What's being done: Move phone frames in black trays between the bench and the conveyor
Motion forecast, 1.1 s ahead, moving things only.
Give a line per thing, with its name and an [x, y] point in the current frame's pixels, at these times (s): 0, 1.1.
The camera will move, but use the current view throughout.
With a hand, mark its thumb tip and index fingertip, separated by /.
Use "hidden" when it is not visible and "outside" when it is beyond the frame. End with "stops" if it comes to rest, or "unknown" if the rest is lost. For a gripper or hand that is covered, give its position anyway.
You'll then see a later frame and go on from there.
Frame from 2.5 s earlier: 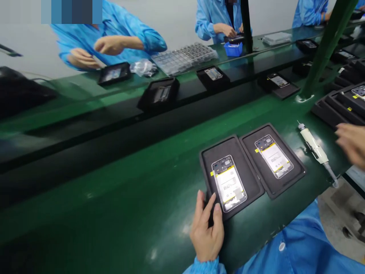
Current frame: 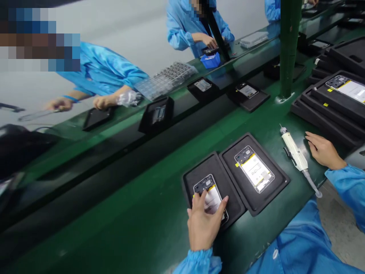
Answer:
phone frame with yellow tab: [210, 199] [217, 194]
left hand: [223, 197]/[206, 192] [196, 216]/[191, 210]
right hand: [310, 143]/[303, 138] [255, 175]/[251, 164]

